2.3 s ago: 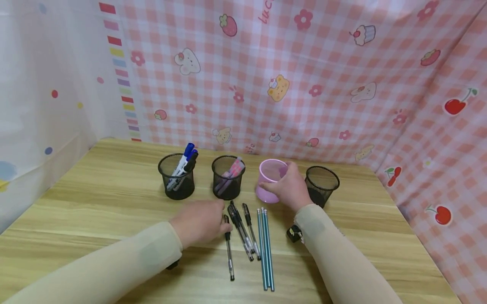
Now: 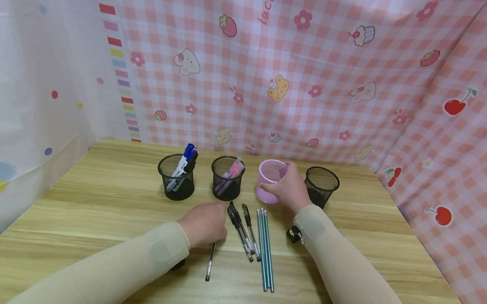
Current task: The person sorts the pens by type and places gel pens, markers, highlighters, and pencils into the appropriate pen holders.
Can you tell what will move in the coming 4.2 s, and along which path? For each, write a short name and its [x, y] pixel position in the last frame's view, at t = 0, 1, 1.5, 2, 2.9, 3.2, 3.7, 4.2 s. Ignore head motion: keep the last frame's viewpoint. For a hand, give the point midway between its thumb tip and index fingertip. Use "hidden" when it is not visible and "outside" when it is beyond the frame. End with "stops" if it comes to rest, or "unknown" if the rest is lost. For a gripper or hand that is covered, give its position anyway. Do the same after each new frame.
black gel pen: [212, 249] [225, 214] [236, 184] [238, 161] [249, 166] [253, 168] [258, 171] [265, 174]
left hand: [221, 222] [232, 185] [228, 162] [223, 150] [234, 155] [238, 157] [245, 162] [250, 166]

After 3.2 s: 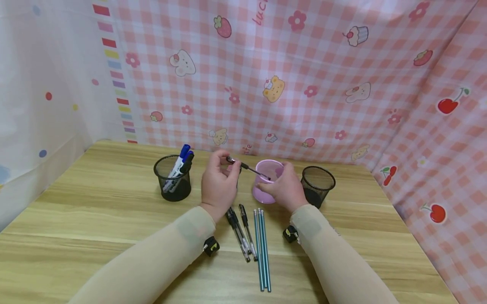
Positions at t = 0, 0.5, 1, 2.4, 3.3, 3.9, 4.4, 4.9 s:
black gel pen: [250, 168] [254, 171] [262, 174] stops
black gel pen: [237, 234] [237, 234] [237, 234] [237, 234] [229, 236] [203, 239] [203, 239] [215, 229]
left hand: [234, 158] [241, 162] [246, 166] [232, 207] [230, 212] [229, 208] [230, 207] [233, 197]

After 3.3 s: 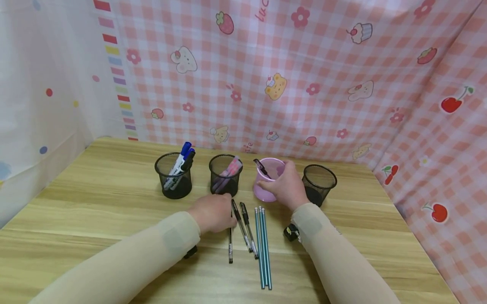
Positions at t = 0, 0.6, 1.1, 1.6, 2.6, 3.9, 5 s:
black gel pen: [231, 234] [204, 237] [204, 237] [217, 227] [236, 196] [234, 159] [248, 165]
left hand: [231, 210] [230, 206] [231, 205] [234, 196] [237, 173] [221, 150] [235, 155]

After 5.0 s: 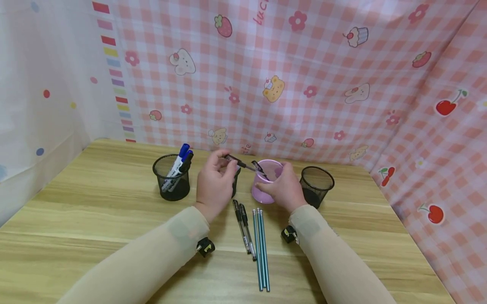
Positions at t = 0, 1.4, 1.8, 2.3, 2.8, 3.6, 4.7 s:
black gel pen: [247, 166] [261, 174] stops
black gel pen: [242, 227] [242, 227] [242, 227] [242, 227] [242, 227] [242, 228] [229, 232]
left hand: [233, 156] [241, 163] [244, 166] [244, 183] [240, 200] [239, 211] [233, 211]

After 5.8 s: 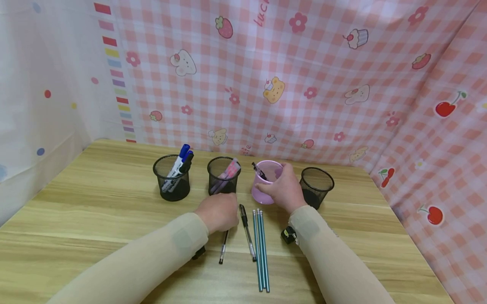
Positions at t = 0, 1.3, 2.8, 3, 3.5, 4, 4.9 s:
black gel pen: [227, 234] [231, 221] [242, 198] [243, 194] [241, 183] [239, 171] [236, 160]
left hand: [233, 211] [240, 193] [241, 171] [240, 168] [236, 162] [227, 154] [221, 150]

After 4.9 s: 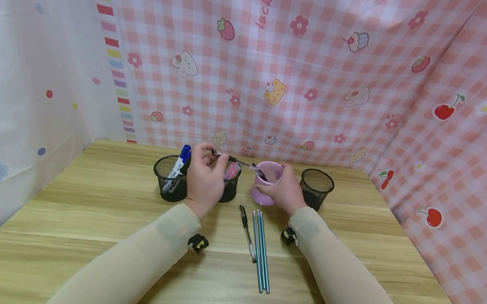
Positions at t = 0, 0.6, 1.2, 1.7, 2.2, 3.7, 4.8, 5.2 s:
black gel pen: [237, 161] [243, 164] [248, 167] [254, 171] [260, 173] stops
left hand: [222, 151] [229, 153] [234, 157] [241, 160] [246, 162] [248, 196] [244, 217] [243, 216]

